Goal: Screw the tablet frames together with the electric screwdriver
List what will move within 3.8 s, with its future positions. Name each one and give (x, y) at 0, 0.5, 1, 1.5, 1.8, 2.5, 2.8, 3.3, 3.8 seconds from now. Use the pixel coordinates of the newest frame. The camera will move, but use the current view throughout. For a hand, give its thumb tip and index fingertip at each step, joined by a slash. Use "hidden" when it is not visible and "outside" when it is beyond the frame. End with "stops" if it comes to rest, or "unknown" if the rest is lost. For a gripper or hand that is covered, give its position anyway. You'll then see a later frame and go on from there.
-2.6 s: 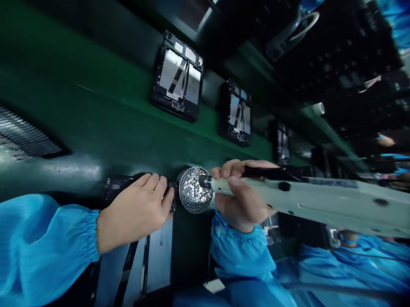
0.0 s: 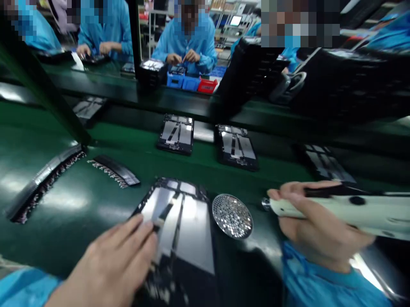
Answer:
white electric screwdriver: hidden hidden (316, 179) (374, 192) (298, 197) (288, 198) (318, 203) (344, 190) (367, 199)
black tablet frame with silver panel: (176, 241) (136, 121) (132, 122) stops
black tablet frame with silver panel: (177, 134) (177, 134) (170, 122) (175, 224) (181, 243) stops
thin black plastic strip: hidden hidden hidden hidden hidden hidden hidden (198, 185) (206, 195)
left hand: (135, 258)/(158, 240) (117, 132)/(125, 125) (164, 135)/(162, 128) (175, 279)/(181, 258) (150, 189)/(144, 180) (140, 184)/(136, 176) (141, 184)/(136, 182) (201, 187)/(200, 183) (214, 212)/(215, 199)

